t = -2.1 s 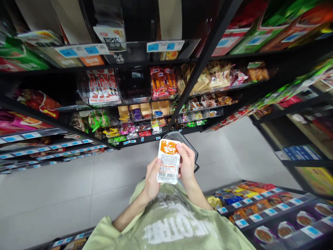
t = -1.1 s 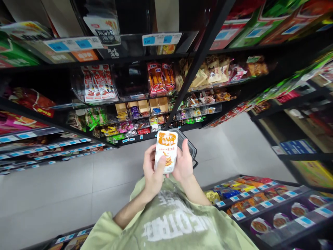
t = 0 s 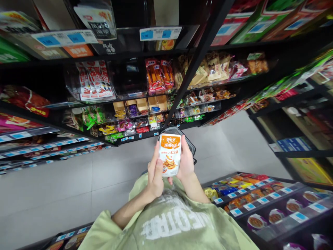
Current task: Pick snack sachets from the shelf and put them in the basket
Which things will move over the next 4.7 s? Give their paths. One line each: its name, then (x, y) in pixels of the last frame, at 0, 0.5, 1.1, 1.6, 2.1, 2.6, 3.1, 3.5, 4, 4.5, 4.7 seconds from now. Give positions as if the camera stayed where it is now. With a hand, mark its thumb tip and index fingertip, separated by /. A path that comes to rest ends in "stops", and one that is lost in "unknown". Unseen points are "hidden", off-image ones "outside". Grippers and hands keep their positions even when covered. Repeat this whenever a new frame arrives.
white and orange snack sachet: (170, 154) (170, 155) (169, 157) (180, 158) (180, 161) (179, 159) (175, 150) (196, 153) (203, 164) stops
left hand: (160, 160)/(155, 144) (160, 160)/(155, 144) (156, 162)/(160, 146) (171, 178)/(183, 177) (177, 182)/(186, 181) (178, 182)/(186, 182) (166, 168)/(168, 163) (158, 126)/(160, 123) (147, 115)/(148, 108) (144, 111)/(146, 108) (144, 111)/(146, 108)
right hand: (180, 135)/(159, 141) (180, 135)/(159, 142) (181, 136)/(158, 149) (198, 139)/(175, 132) (200, 139)/(172, 130) (198, 138)/(170, 130) (175, 149)/(175, 135) (194, 151)/(196, 148) (200, 161)/(202, 160) (203, 158)/(205, 160) (202, 157)/(203, 159)

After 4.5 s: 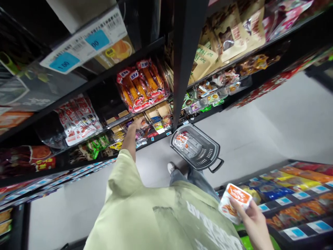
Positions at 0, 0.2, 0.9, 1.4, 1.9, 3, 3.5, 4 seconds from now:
white and orange snack sachet: (235, 203) (231, 202) (221, 189) (196, 193) (127, 135) hidden hidden hidden
left hand: (143, 126)/(145, 120) (143, 126)/(145, 119) (153, 135)/(154, 132) (192, 185)/(198, 184) (130, 136)/(134, 131) (144, 124)/(142, 120) (169, 186)/(169, 184) (167, 185)/(168, 183)
right hand: (230, 198)/(234, 193) (227, 198)/(231, 192) (218, 186)/(220, 180) (194, 194)/(195, 193) (208, 197)/(206, 191) (222, 191)/(218, 188) (206, 192)/(202, 188) (208, 195)/(205, 190)

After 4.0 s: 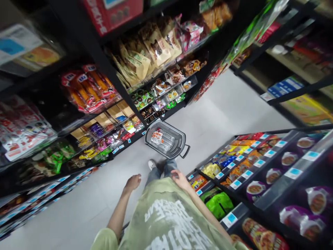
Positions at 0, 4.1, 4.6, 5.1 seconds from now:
white and orange snack sachet: hidden hidden (52, 249) outside

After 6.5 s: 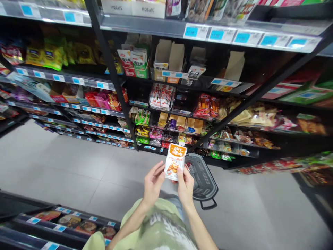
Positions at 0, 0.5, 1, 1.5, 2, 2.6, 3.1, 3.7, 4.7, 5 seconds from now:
white and orange snack sachet: (175, 162) (172, 167) (173, 172) (178, 173) (181, 171) (181, 168) (179, 165) (176, 164) (174, 170) (173, 170)
left hand: (165, 173)/(163, 162) (159, 177)/(156, 177) (156, 185)/(155, 186) (162, 187)/(162, 189) (167, 184)/(170, 182) (167, 181)/(172, 178) (166, 178)/(171, 175) (164, 177)/(169, 175) (149, 175)/(152, 179) (151, 171)/(154, 175)
right hand: (178, 169)/(174, 173) (177, 174)/(177, 183) (178, 180)/(179, 189) (182, 181)/(183, 191) (182, 179)/(178, 180) (183, 175)/(179, 178) (181, 172)/(178, 176) (178, 170)/(175, 172) (176, 176)/(173, 178) (167, 181)/(167, 179)

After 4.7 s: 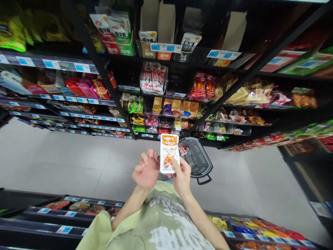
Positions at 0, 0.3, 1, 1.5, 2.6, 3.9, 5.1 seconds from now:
white and orange snack sachet: (169, 153) (168, 154) (168, 161) (167, 160) (166, 156) (165, 158) (164, 159)
left hand: (143, 161)/(147, 165) (145, 157)/(149, 161) (150, 162)/(153, 165) (150, 157)/(157, 163) (150, 157)/(150, 159) stops
right hand: (171, 159)/(168, 161) (161, 165)/(162, 163) (162, 171)/(158, 165) (161, 169)/(157, 164) (159, 164)/(157, 156) (158, 165)/(155, 160) (157, 167)/(155, 158)

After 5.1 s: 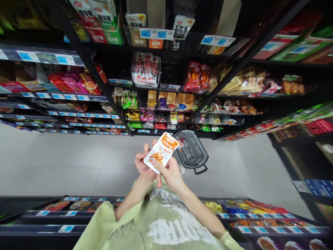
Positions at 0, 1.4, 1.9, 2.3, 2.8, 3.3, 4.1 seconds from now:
right hand: (154, 161)/(152, 152) (158, 160)/(157, 157) (158, 161)/(157, 157) (158, 160)/(157, 158) (158, 160)/(158, 156) (158, 160)/(158, 157) (159, 163)/(159, 160)

